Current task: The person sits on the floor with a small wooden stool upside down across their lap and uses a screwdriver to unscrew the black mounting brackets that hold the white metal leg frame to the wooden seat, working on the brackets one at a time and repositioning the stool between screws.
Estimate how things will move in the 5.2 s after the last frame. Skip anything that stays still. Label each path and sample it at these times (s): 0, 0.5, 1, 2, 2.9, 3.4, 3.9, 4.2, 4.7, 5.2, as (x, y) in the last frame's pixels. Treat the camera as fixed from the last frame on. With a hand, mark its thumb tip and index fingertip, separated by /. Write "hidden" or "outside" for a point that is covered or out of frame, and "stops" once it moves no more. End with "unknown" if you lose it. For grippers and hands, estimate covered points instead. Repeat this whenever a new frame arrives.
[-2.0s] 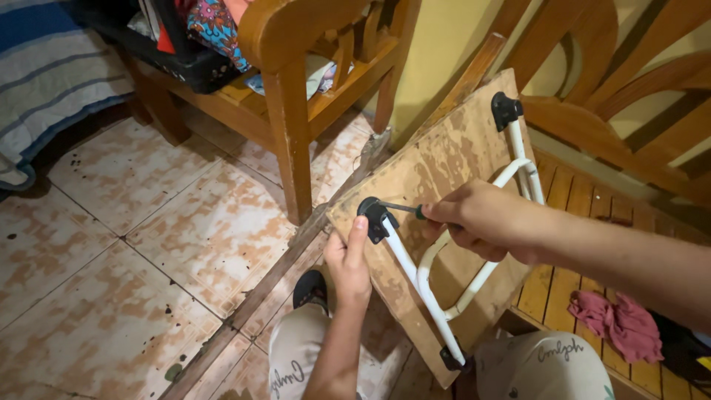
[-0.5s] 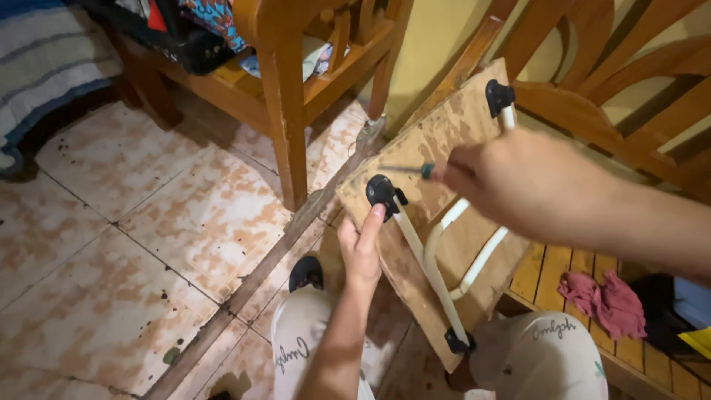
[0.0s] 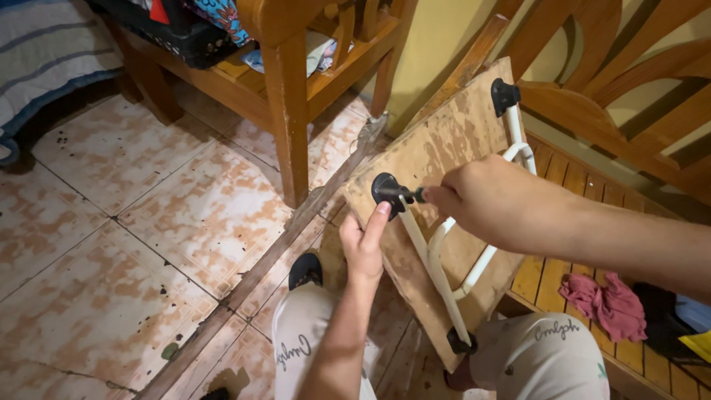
screwdriver with green and black handle: (421, 196) (454, 173) (435, 181) (424, 183) (427, 179) (429, 179) (426, 175) (432, 174) (425, 179) (426, 184)
left hand: (383, 206)/(383, 198) (374, 206)/(374, 192) stops
right hand: (432, 197)/(463, 213) (452, 168)/(466, 196) (438, 179)/(453, 205) (432, 196)/(447, 178) (435, 189)/(444, 183) (440, 191)/(450, 183) (435, 186)/(446, 181) (440, 186)/(434, 166) (431, 193)/(432, 175) (442, 202)/(434, 182)

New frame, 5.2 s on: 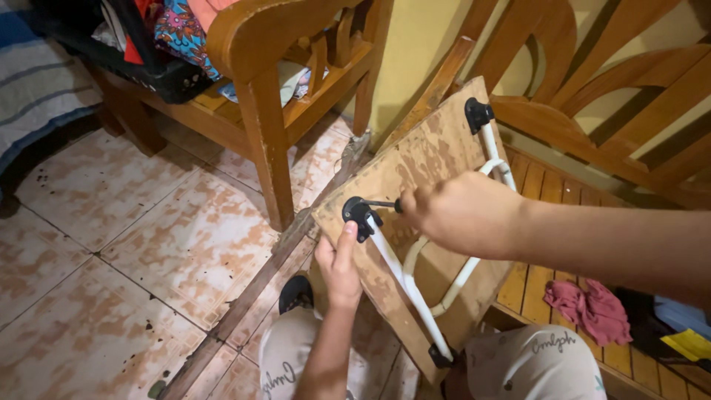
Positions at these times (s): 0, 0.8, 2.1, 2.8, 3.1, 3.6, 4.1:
screwdriver with green and black handle: (401, 206) (408, 215) (392, 210) (382, 214) stops
right hand: (418, 222)/(409, 203) (415, 230)/(436, 221) (399, 223)/(408, 218) (407, 222)/(403, 201) (387, 222)/(397, 217) (406, 220)/(411, 209) (411, 217)/(406, 196)

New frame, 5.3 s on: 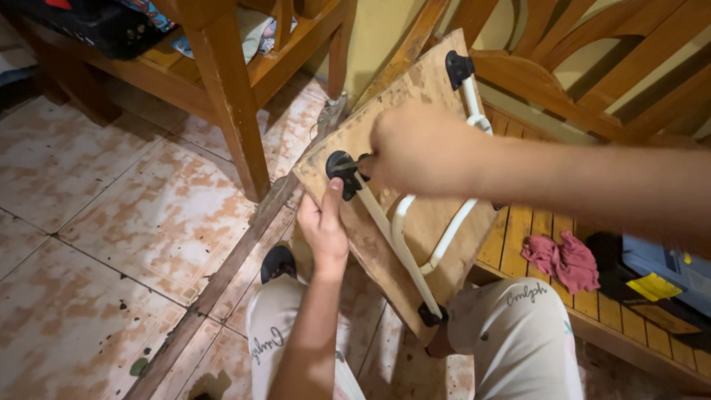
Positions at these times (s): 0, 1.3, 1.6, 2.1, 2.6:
screwdriver with green and black handle: (367, 162) (391, 211) (384, 207) stops
left hand: (335, 182)/(336, 175) (317, 186)/(324, 167) (320, 181)/(326, 168) (323, 178)/(327, 168) (321, 178)/(321, 162)
right hand: (370, 173)/(392, 174) (397, 213)/(402, 225) (398, 227)/(399, 212) (393, 222)/(399, 223) (386, 217)/(393, 218)

